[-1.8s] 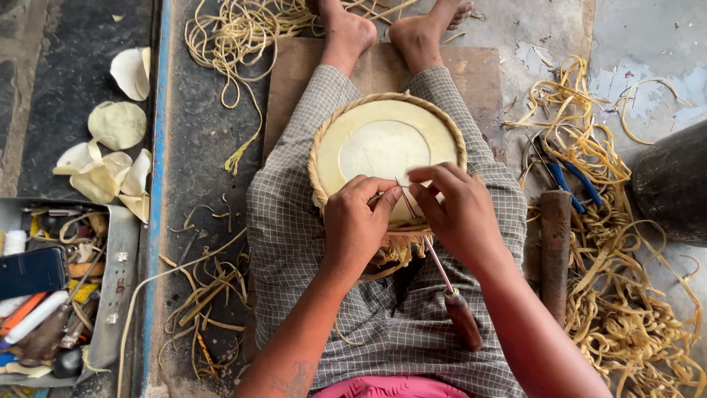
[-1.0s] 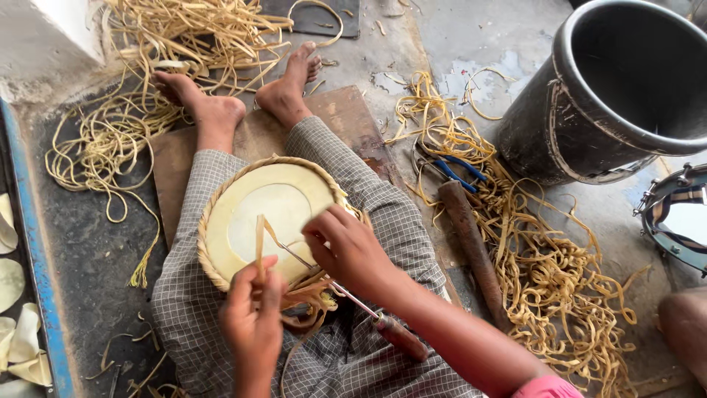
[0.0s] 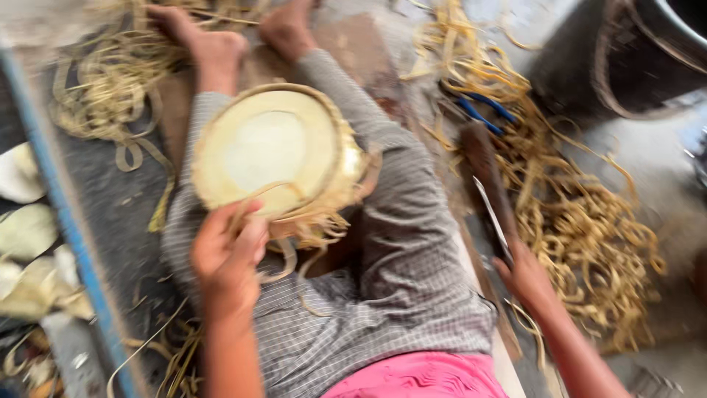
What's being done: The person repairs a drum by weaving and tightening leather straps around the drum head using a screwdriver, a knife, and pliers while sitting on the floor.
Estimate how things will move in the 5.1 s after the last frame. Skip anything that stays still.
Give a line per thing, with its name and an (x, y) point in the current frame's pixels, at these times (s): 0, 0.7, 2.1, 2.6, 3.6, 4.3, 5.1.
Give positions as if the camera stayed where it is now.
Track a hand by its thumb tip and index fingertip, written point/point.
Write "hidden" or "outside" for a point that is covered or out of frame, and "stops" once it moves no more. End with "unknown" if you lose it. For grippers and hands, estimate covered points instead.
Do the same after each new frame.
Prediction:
small drum with cream skin head and braided rim: (272, 157) (286, 173) (266, 179) (262, 175) (265, 186) (272, 178) (272, 174)
screwdriver with brown wooden handle: (504, 245) (466, 222) (473, 234) stops
long tan leather strap: (265, 193) (273, 225) (343, 282) (343, 282) (292, 242) (329, 281) (335, 276)
short pinkish leather strap: (359, 193) (359, 193) (341, 267) (347, 239) (347, 239) (323, 223) (357, 237)
left hand: (256, 228)/(255, 208) (297, 277)/(286, 233) (294, 226)/(283, 234) (290, 249)/(295, 244) (271, 232)/(284, 224) (310, 249)/(305, 230) (308, 232)/(304, 226)
right hand: (496, 261)/(509, 240) (447, 208)/(454, 201) (406, 274)/(407, 284) (413, 326)/(392, 319) (318, 250)/(318, 271) (336, 229)/(331, 212) (375, 250)/(386, 240)

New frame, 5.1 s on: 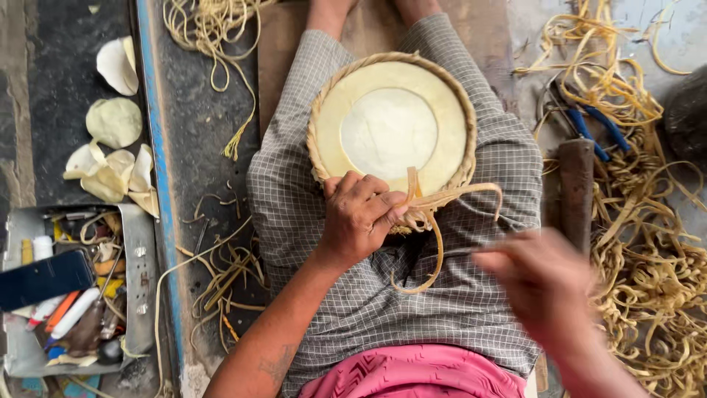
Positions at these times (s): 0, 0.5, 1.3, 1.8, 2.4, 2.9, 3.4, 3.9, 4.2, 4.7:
small drum with cream skin head and braided rim: (391, 135) (394, 137) (401, 140) (404, 131) (390, 136) (408, 143) (391, 134) (388, 138) (383, 137) (379, 141)
knife with long dark blade: hidden hidden hidden hidden hidden hidden hidden (510, 196) (421, 200) (449, 183)
long tan leather strap: (436, 265) (501, 297) (502, 267) (518, 259) (473, 254) (473, 254) (473, 254) (455, 266) (414, 266) (366, 336)
short pinkish leather strap: (470, 188) (470, 188) (470, 188) (470, 188) (470, 188) (470, 188) (470, 188) (412, 246) (372, 254) (314, 292)
left hand: (408, 207)/(404, 198) (406, 221)/(400, 197) (412, 222)/(413, 206) (405, 221)/(412, 194) (352, 223)/(359, 206) (367, 221)/(368, 208) (363, 203)/(357, 207) (415, 231)/(415, 227) (407, 232)/(408, 235) (383, 235)/(375, 228)
right hand: (478, 251)/(488, 244) (508, 348)/(502, 345) (503, 276)/(476, 284) (577, 293)/(576, 274) (558, 287)/(565, 276) (581, 144)/(587, 138) unknown

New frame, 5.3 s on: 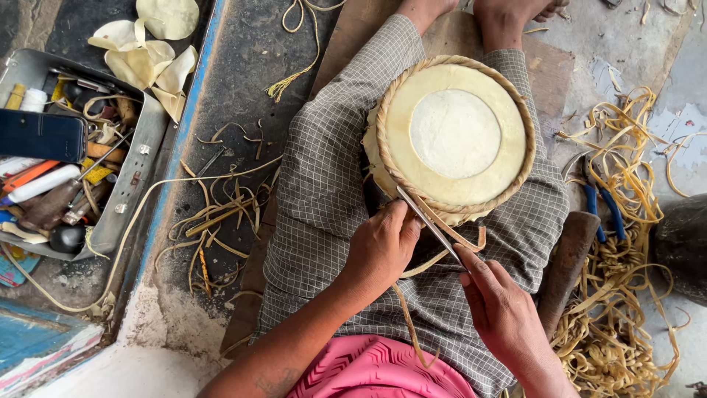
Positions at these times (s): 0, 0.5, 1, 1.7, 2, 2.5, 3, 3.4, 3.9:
small drum with cream skin head and braided rim: (454, 138) (456, 138) (453, 135) (455, 133) (455, 133) (461, 145) stops
knife with long dark blade: (440, 237) (421, 210) (405, 188) (508, 207) (491, 223) (524, 193) (474, 216) (434, 233) (429, 236)
short pinkish leather strap: (458, 239) (458, 239) (458, 239) (458, 239) (456, 232) (450, 296) (464, 283) (448, 307) (432, 298)
pale leather strip with wide end: (423, 266) (421, 261) (412, 269) (209, 231) hidden hidden hidden hidden hidden
left hand: (419, 220)/(407, 217) (418, 217)/(412, 219) (410, 211)/(408, 216) (146, 158)/(156, 165) (286, 202)/(284, 189) (417, 228)/(413, 219) (416, 234)/(396, 207) (406, 229)/(403, 221) (408, 228)/(402, 226)
right hand: (462, 279)/(459, 244) (446, 250)/(441, 218) (435, 238)/(435, 222) (483, 251)/(488, 237) (458, 256)/(478, 252) (468, 230)/(484, 214) (472, 258)/(475, 233) (462, 274)/(453, 232) (457, 277)/(450, 238)

